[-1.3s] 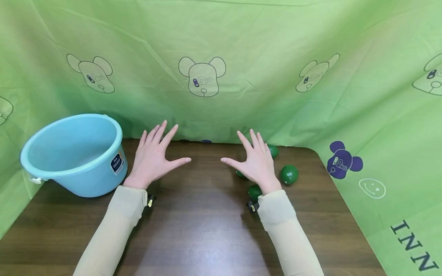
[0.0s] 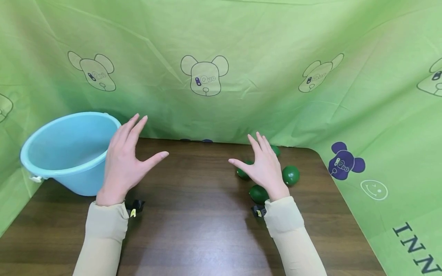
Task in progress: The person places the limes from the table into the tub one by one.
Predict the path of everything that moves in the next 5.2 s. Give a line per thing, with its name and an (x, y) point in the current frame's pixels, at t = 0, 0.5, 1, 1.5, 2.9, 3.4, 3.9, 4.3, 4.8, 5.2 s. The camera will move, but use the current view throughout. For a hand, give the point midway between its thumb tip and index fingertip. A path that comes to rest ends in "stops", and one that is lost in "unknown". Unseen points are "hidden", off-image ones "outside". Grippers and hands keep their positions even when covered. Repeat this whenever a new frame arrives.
light blue plastic tub: (75, 153) (75, 153) (75, 153) (75, 153) (75, 153) (81, 152) (87, 151) (109, 152) (131, 151) (154, 151)
left hand: (168, 135) (144, 132) (116, 131) (85, 132) (37, 148) unknown
right hand: (252, 147) (254, 150) (256, 154) (257, 157) (261, 189) (264, 191) stops

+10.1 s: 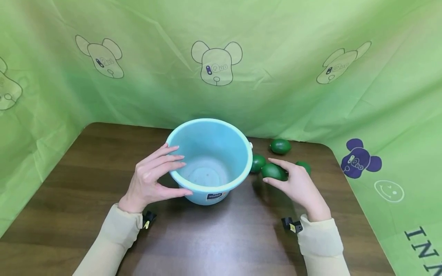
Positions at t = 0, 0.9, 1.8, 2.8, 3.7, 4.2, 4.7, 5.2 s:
light blue plastic tub: (209, 160) (209, 160) (211, 163) (212, 163) (219, 169) (222, 173) stops
green lime: (274, 172) (280, 163) (283, 162) (286, 163) (289, 162) (290, 162) (292, 155) (292, 151)
right hand: (278, 168) (287, 159) (291, 159) (295, 160) (297, 161) (299, 162) (300, 153) (300, 148)

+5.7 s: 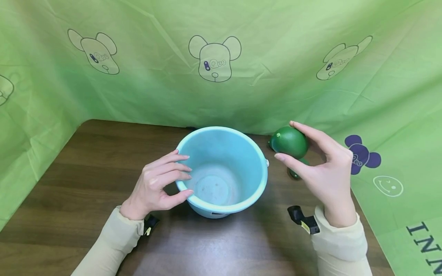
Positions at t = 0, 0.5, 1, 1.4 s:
green lime: (290, 143) (288, 139) (280, 137) (272, 136)
right hand: (297, 140) (294, 138) (287, 137) (279, 136)

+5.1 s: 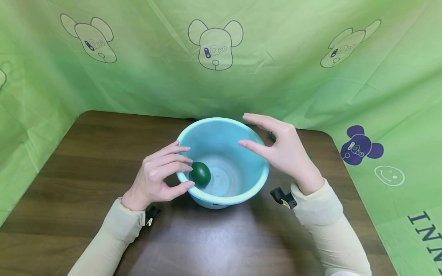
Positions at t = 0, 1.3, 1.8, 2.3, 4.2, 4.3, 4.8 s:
right hand: (254, 132) (280, 117) (292, 116) (306, 113) (309, 120) (307, 121) (295, 127)

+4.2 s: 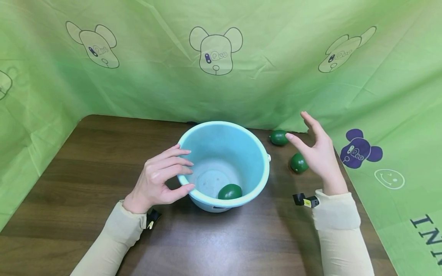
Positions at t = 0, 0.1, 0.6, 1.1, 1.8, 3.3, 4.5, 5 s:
right hand: (308, 123) (306, 124) (295, 131) (284, 136) (277, 143) (270, 148) stops

